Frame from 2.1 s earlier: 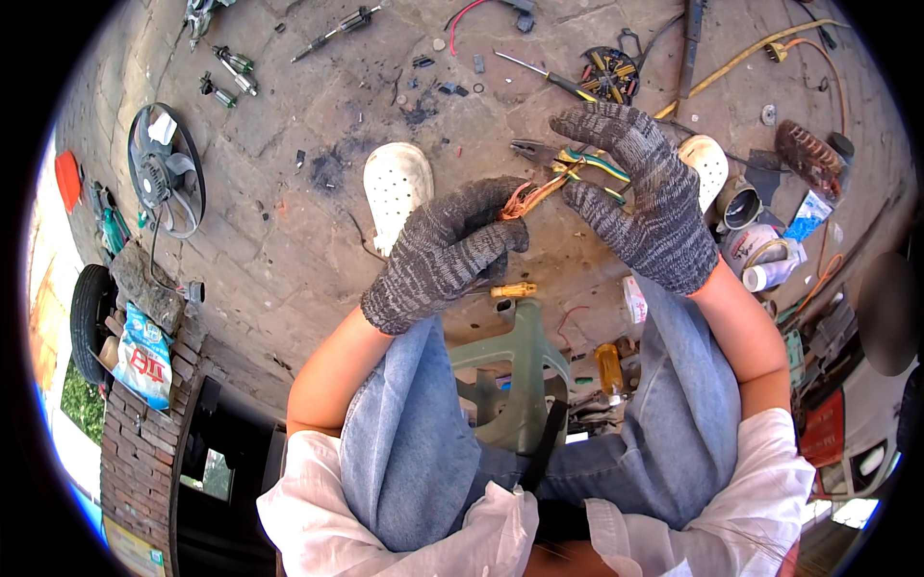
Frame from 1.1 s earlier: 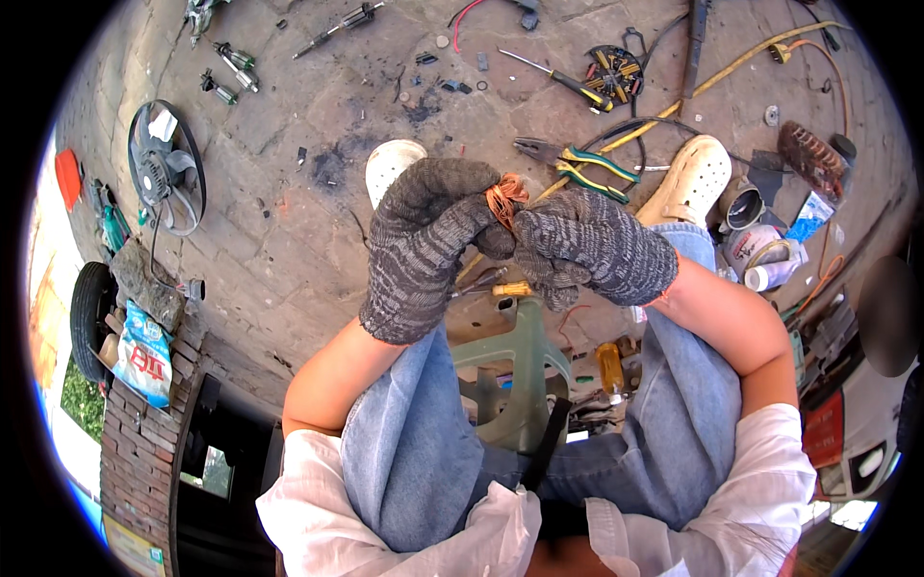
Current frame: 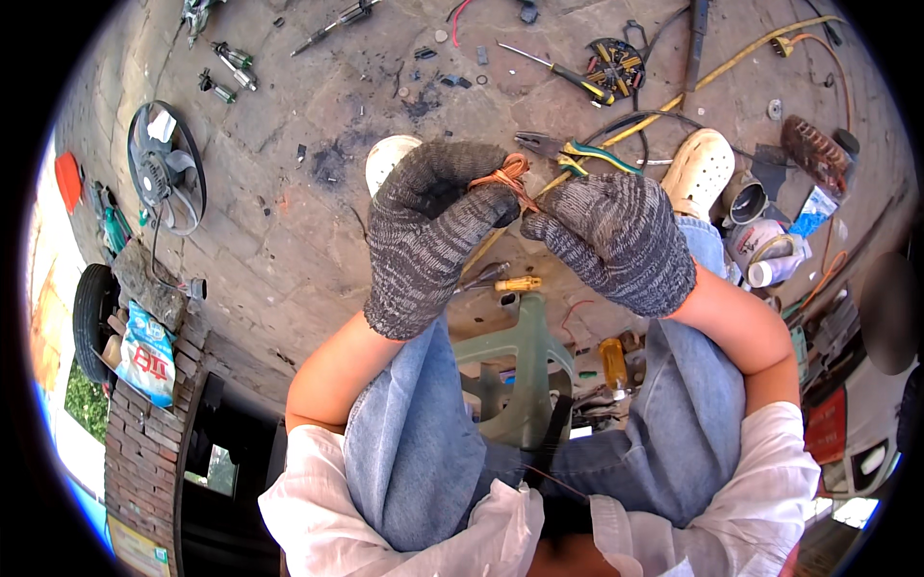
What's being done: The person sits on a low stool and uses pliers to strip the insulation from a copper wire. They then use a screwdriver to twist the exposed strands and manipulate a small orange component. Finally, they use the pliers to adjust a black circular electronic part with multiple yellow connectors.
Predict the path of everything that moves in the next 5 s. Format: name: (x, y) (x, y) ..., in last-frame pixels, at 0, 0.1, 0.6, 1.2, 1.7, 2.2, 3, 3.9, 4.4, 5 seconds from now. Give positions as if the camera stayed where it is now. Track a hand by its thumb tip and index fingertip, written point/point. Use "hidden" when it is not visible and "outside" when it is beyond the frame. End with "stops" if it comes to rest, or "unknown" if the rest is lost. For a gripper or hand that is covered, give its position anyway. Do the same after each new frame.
copper wire bundle: (508, 175) (504, 171) (495, 176) (497, 147) (514, 198) (511, 192) (507, 182) (529, 178) (539, 177) (531, 187)
left hand: (500, 197)/(492, 157) (496, 195)/(486, 158) (479, 186)/(482, 155) (479, 168)/(482, 133) (488, 204)/(501, 176) (516, 232)/(515, 217) (476, 183)/(463, 182) (512, 198)/(502, 173) (515, 222)/(519, 196) (522, 220)/(501, 154)
right hand: (547, 234)/(537, 196) (538, 239)/(538, 207) (542, 194)/(533, 169) (536, 195)/(536, 169) (551, 226)/(535, 225) (544, 219)/(544, 203) (534, 223)/(513, 189) (577, 150)/(535, 119) (575, 95)/(533, 97) (550, 160)/(532, 151)

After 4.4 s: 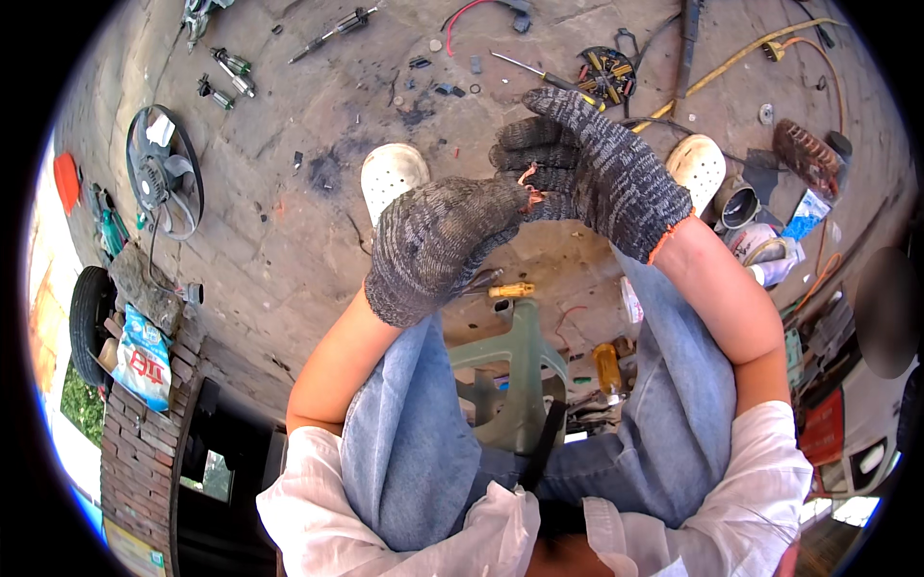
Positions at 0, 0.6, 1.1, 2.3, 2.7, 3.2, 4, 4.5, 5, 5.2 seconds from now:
copper wire bundle: (530, 185) (521, 195) (512, 187) (509, 207) (511, 211) (512, 216) (523, 215) (516, 200) (511, 188) (523, 183)
left hand: (506, 228)/(509, 203) (512, 227)/(491, 163) (494, 200)/(482, 162) (517, 224)/(513, 178) (504, 238)/(502, 189) (509, 246)/(501, 183) (509, 236)/(512, 202) (515, 230)/(525, 201) (489, 167)/(515, 194) (470, 147)/(522, 183)
right hand: (564, 104)/(524, 106) (540, 167)/(523, 158) (563, 151)/(532, 148) (538, 194)/(526, 184) (561, 206)/(518, 173) (557, 228)/(529, 191) (534, 230)/(524, 219) (545, 215)/(529, 237) (532, 187)/(524, 153) (556, 174)/(546, 158)

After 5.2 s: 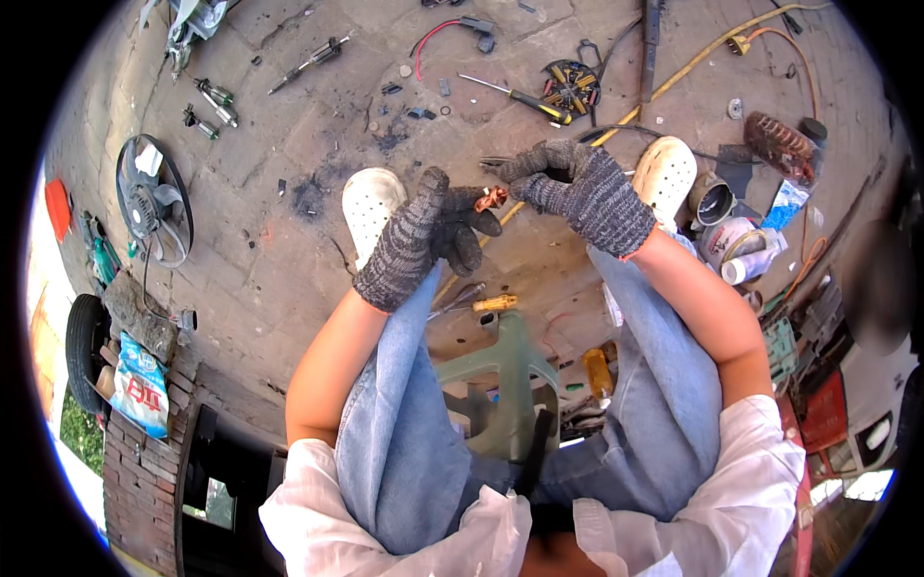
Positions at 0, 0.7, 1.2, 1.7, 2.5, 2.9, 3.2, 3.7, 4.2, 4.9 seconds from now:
copper wire bundle: (491, 199) (693, 116) (808, 165) hidden hidden hidden hidden hidden hidden hidden
black and yellow screwdriver: (518, 97) (518, 97) (518, 97) (518, 97) (513, 97) (467, 149) stops
red and black lead with connector: (448, 23) (448, 23) (448, 23) (448, 23) (448, 23) (448, 23) (437, 23) (489, 9) stops
black round part with brass connectors: (570, 88) (570, 88) (570, 88) (570, 88) (570, 88) (570, 88) (570, 88) (570, 88) (566, 91) (530, 91)
left hand: (437, 169)/(490, 199) (479, 204)/(493, 209) (400, 200)/(408, 197) (398, 207)/(407, 205) (393, 200)/(409, 208) (397, 202)/(413, 208) (397, 202)/(412, 209) (394, 202)/(408, 209) (400, 198)/(413, 204) (498, 110)/(492, 97)
right hand: (520, 188)/(511, 174) (697, 134)/(702, 111) (814, 185)/(827, 185) (806, 169)/(814, 165) (556, 120)/(557, 94) (509, 148)/(515, 116) (474, 43)/(480, 13) (622, 42)/(635, 25) (582, 103)/(598, 94) (544, 97)/(549, 89)

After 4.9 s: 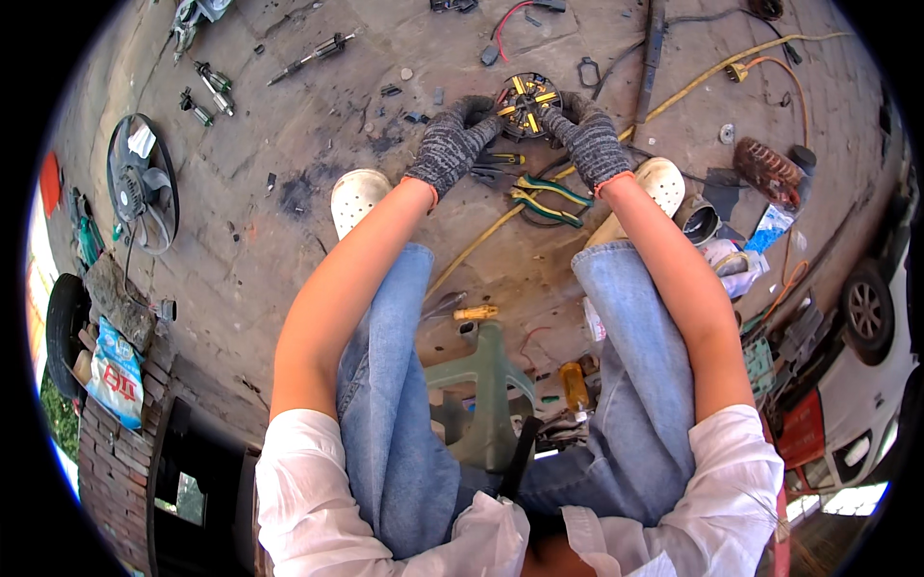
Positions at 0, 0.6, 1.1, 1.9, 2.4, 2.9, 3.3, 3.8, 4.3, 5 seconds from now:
black round part with brass connectors: (528, 105) (524, 160) (523, 201) (513, 236) (527, 217) (511, 220) (519, 207) (506, 159) (520, 168) (522, 224)
left hand: (495, 122)/(489, 108) (480, 197)/(482, 161) (503, 243)/(500, 185) (498, 283)/(492, 216) (488, 242)/(496, 213) (472, 232)/(493, 208) (488, 222)/(479, 199) (483, 176)/(471, 158) (476, 182)/(478, 166) (474, 242)/(487, 207)
right hand: (541, 111)/(546, 104) (557, 171)/(556, 136) (554, 219)/(566, 160) (544, 231)/(545, 188) (568, 197)/(563, 165) (539, 195)/(500, 194) (517, 187)/(525, 164) (499, 137)/(498, 122) (519, 142)/(515, 123) (503, 184)/(480, 187)

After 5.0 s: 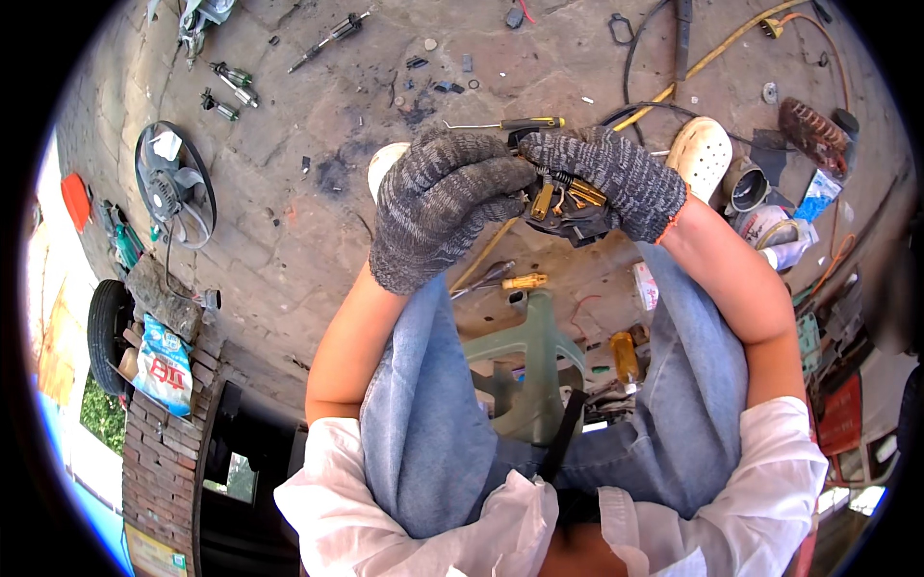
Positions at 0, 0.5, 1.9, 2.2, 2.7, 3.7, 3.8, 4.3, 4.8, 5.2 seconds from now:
black round part with brass connectors: (560, 188) (553, 201) (391, 124) (396, 163) (334, 476) outside outside (526, 544) (547, 416) (540, 412)
green and yellow pliers: hidden hidden (559, 152) (573, 150) (609, 422) outside outside (548, 522) (542, 479) (549, 463)
left hand: (513, 209)/(523, 171) (497, 244)/(526, 215) (387, 130)/(391, 110) (392, 162)/(398, 142) (356, 467)/(323, 492) outside outside outside/(500, 555) (500, 423)/(539, 421) (468, 416)/(511, 415)
right hand: (539, 147)/(517, 152) (558, 192)/(510, 160) (547, 166)/(553, 152) (591, 167)/(596, 148) (616, 481)/(640, 403) outside outside (522, 522)/(552, 502) (518, 491)/(560, 458) (532, 474)/(559, 453)

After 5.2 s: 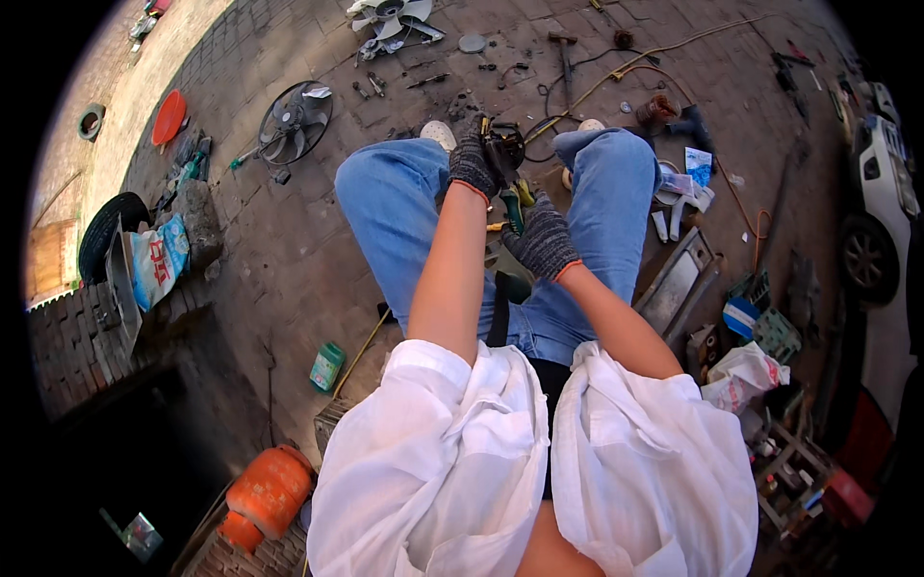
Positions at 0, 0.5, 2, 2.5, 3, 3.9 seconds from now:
black round part with brass connectors: (500, 146) (496, 137) (507, 128) (472, 125) (481, 110) (466, 109)
green and yellow pliers: (511, 195) (540, 202) (557, 226) (557, 222) (536, 216) (522, 213)
left hand: (465, 125)/(485, 128) (444, 96)/(489, 103) (483, 122)/(486, 119) (477, 112)/(468, 111) (501, 120)/(479, 123) (481, 122)/(459, 126)
right hand: (501, 234)/(521, 218) (523, 257)/(521, 252) (608, 277)/(592, 306) (544, 289)/(535, 257) (542, 262)/(546, 234) (513, 266)/(531, 246)

